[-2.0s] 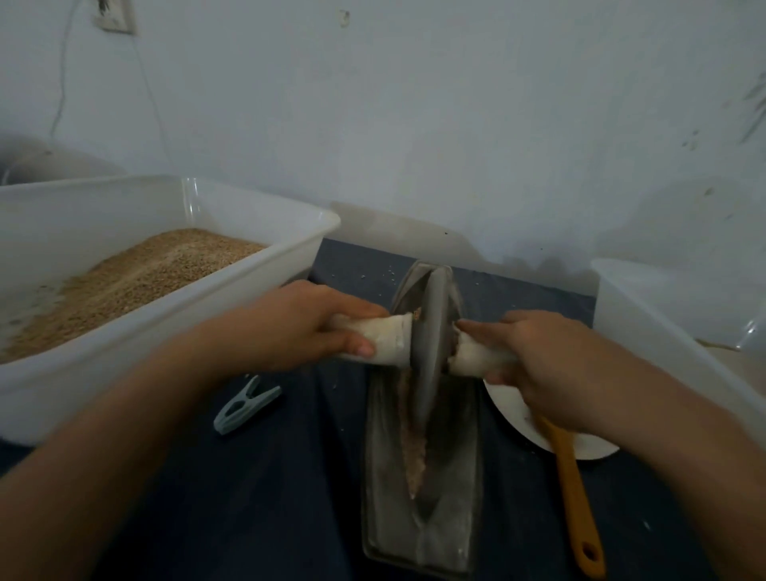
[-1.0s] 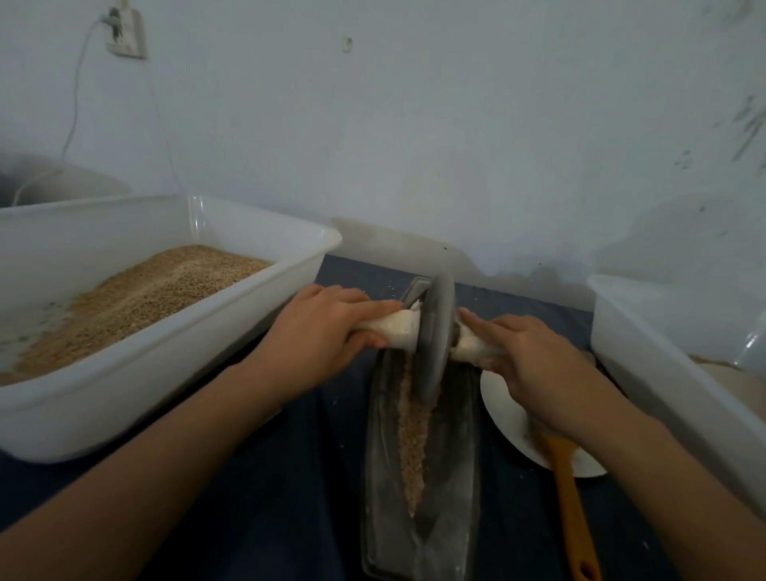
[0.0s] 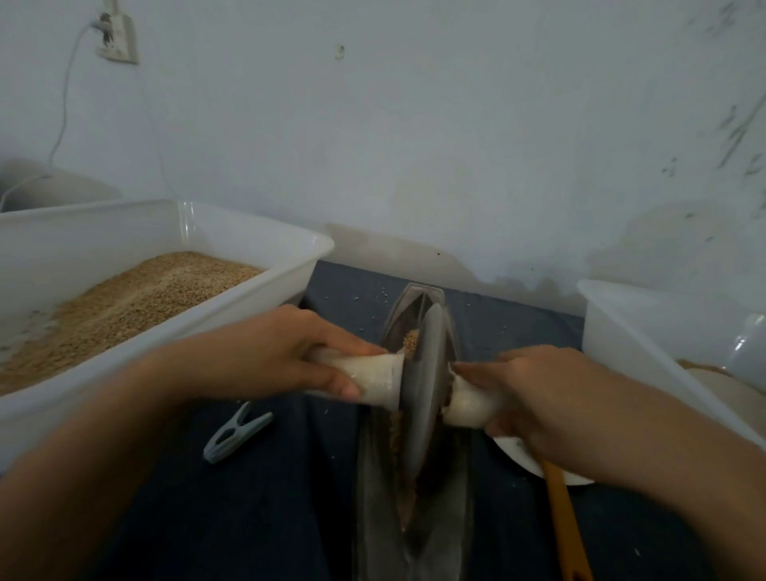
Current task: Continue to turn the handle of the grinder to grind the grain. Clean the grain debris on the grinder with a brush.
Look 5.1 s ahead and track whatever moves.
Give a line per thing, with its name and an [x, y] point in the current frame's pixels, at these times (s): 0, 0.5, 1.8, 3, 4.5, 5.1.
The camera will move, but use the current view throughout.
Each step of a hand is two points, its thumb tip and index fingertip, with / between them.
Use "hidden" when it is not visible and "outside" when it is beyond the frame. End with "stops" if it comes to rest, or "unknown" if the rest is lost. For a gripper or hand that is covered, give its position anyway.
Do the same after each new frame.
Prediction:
metal grinding wheel with white handles: [426, 387] [424, 345] [413, 396] [424, 366] [420, 334] [420, 332]
orange-handled brush: [557, 486] [557, 486] [557, 486] [557, 486] [557, 486] [567, 461]
left hand: [365, 393]/[407, 351] [380, 345]/[397, 301] [356, 405]/[395, 378] [371, 374]/[404, 325] [380, 339]/[400, 295] [374, 342]/[394, 294]
right hand: [462, 404]/[420, 348] [464, 352]/[442, 292] [456, 413]/[412, 345] [456, 382]/[425, 327] [525, 337]/[497, 287] [579, 516]/[540, 450]

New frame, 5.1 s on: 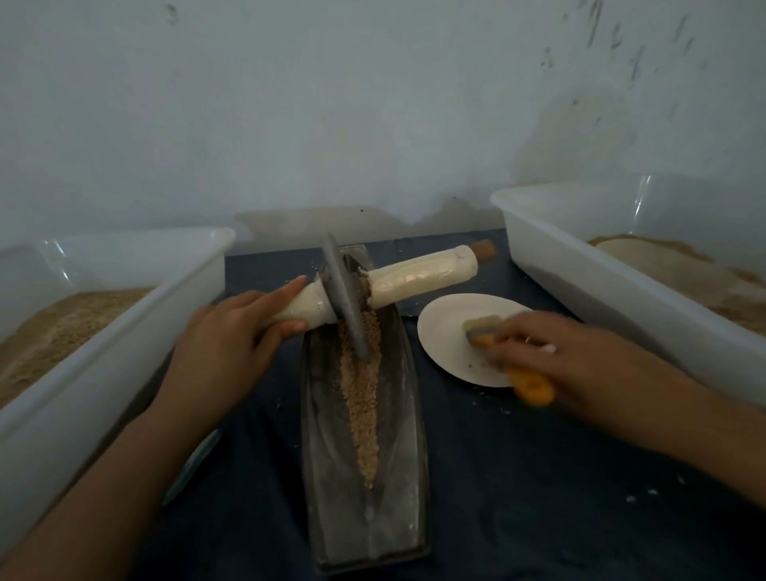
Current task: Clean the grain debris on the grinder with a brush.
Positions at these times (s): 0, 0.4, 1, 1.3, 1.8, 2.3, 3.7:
metal grinding wheel with white handles: [345, 294] [341, 295] [342, 298] [345, 298] [344, 298] [347, 329] [343, 370]
orange-handled brush: [512, 363] [434, 137] [376, 341] [382, 281] [375, 291] [468, 149] [393, 251]
left hand: [302, 320]/[305, 265] [308, 320]/[303, 267] [301, 325]/[305, 271] [303, 324]/[305, 270] [303, 325]/[302, 274] [284, 367]/[312, 315] [267, 416]/[311, 359]
right hand: [535, 406]/[487, 363] [409, 61]/[422, 116] [344, 300]/[363, 328] [346, 258]/[361, 277] [338, 279]/[356, 282] [473, 120]/[449, 144] [405, 221]/[390, 234]

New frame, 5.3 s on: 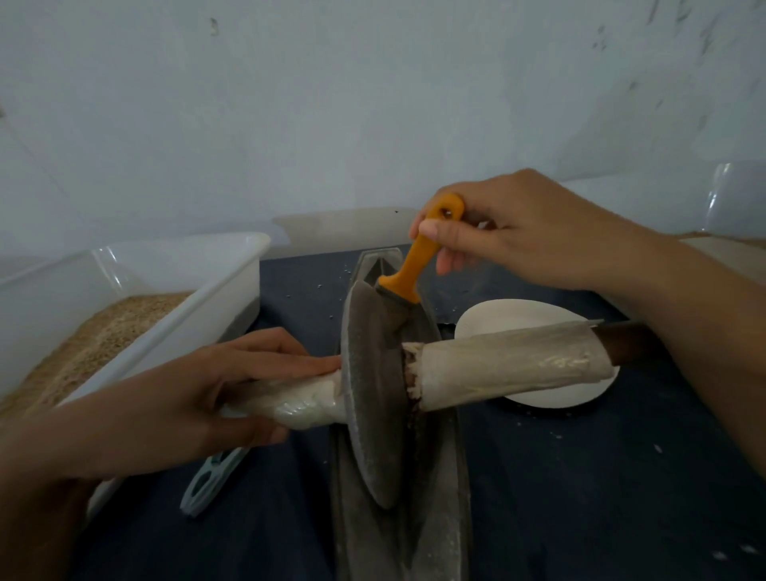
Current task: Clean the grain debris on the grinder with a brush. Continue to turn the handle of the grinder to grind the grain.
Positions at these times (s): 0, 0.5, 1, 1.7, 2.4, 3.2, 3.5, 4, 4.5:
metal grinding wheel with white handles: [376, 386] hidden hidden [380, 331] [389, 363] [383, 364] [386, 321] [384, 365] [391, 326]
orange-handled brush: [418, 258] hidden hidden [553, 417] stops

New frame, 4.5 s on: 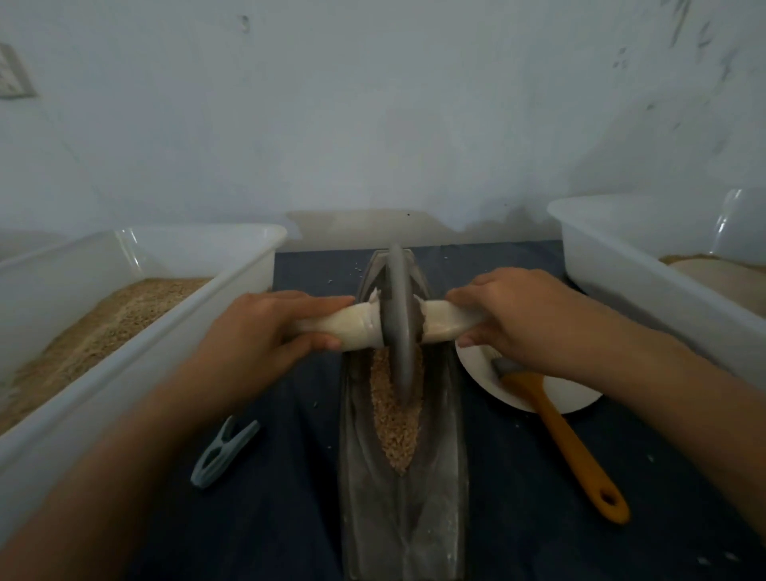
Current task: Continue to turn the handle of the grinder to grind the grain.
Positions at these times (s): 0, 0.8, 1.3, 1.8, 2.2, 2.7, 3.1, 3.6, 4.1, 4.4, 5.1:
metal grinding wheel with white handles: [401, 322] [396, 320] [395, 317] [389, 371] [396, 310] [400, 339] [399, 339] [394, 311] [395, 368] [398, 310] [391, 313]
left hand: [343, 336]/[361, 288] [341, 338]/[359, 287] [336, 333]/[353, 286] [319, 396]/[358, 336] [339, 325]/[355, 276] [349, 344]/[365, 305] [340, 362]/[365, 305] [338, 327]/[352, 278] [336, 390]/[366, 335] [339, 328]/[354, 276] [339, 328]/[358, 281]
right hand: [443, 331]/[431, 296] [437, 326]/[430, 292] [441, 323]/[432, 295] [441, 379]/[437, 348] [439, 313]/[426, 278] [459, 339]/[440, 321] [443, 344]/[433, 320] [439, 312]/[419, 270] [450, 381]/[438, 353] [441, 315]/[420, 264] [437, 316]/[419, 283]

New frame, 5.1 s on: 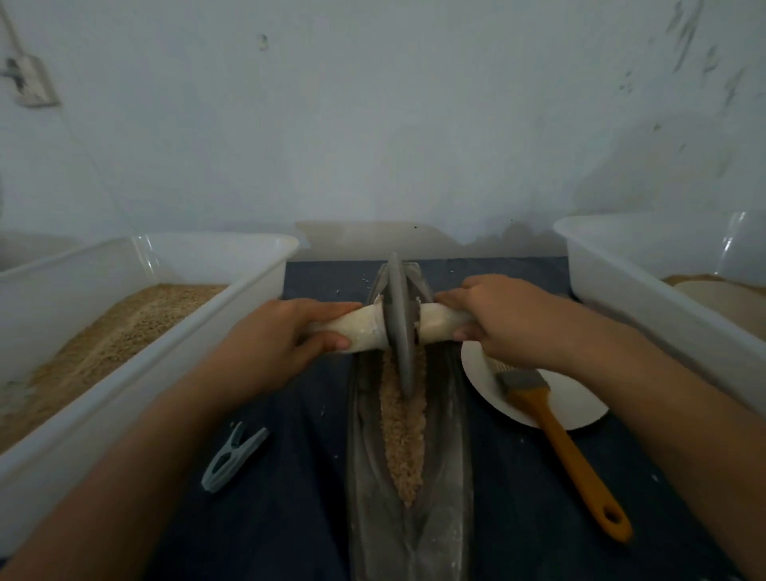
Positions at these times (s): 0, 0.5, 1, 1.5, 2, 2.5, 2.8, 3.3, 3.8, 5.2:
metal grinding wheel with white handles: [400, 325] [407, 377] [406, 339] [400, 328] [411, 374] [405, 350] [406, 366] [407, 358] [402, 316] [402, 338]
left hand: [349, 338]/[369, 293] [330, 397]/[380, 346] [354, 356]/[376, 305] [347, 338]/[367, 293] [339, 394]/[386, 346] [352, 368]/[377, 317] [343, 386]/[388, 341] [348, 380]/[390, 332] [352, 333]/[364, 284] [356, 353]/[375, 309]
right hand: [445, 330]/[427, 297] [459, 402]/[458, 383] [446, 351]/[428, 315] [446, 329]/[421, 298] [457, 390]/[444, 367] [441, 356]/[423, 321] [452, 373]/[439, 353] [451, 364]/[438, 340] [446, 326]/[420, 283] [442, 334]/[405, 288]

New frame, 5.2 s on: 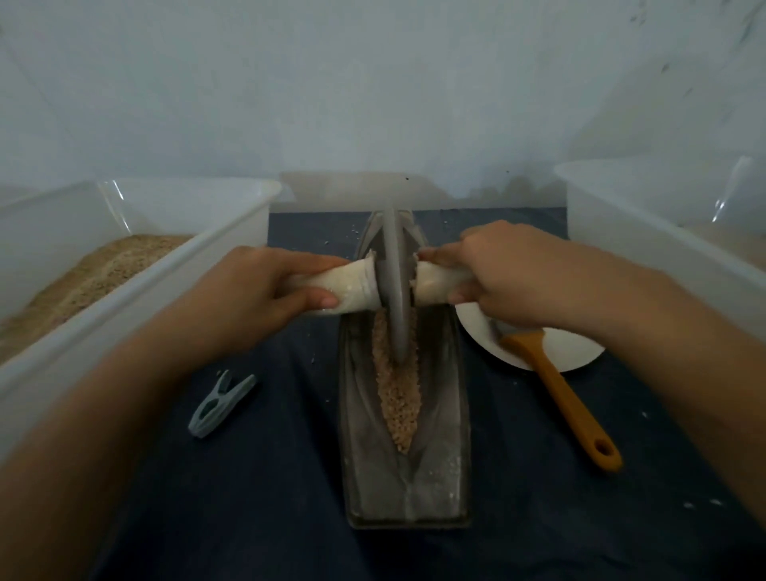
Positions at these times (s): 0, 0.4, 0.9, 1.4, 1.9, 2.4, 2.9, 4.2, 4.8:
metal grinding wheel with white handles: [395, 283] [394, 307] [395, 271] [386, 313] [395, 305] [396, 268] [379, 320] [398, 302] [393, 272]
left hand: [346, 297]/[365, 251] [334, 330]/[368, 277] [339, 286]/[355, 234] [332, 340]/[363, 297] [338, 326]/[370, 277] [341, 283]/[352, 234] [329, 347]/[363, 295] [345, 333]/[376, 271] [341, 288]/[358, 233]
right hand: [436, 279]/[397, 231] [442, 302]/[417, 277] [435, 267]/[400, 210] [443, 296]/[403, 275] [450, 298]/[421, 283] [444, 268]/[401, 210] [432, 290]/[436, 297] [456, 291]/[412, 271] [447, 267]/[392, 211]

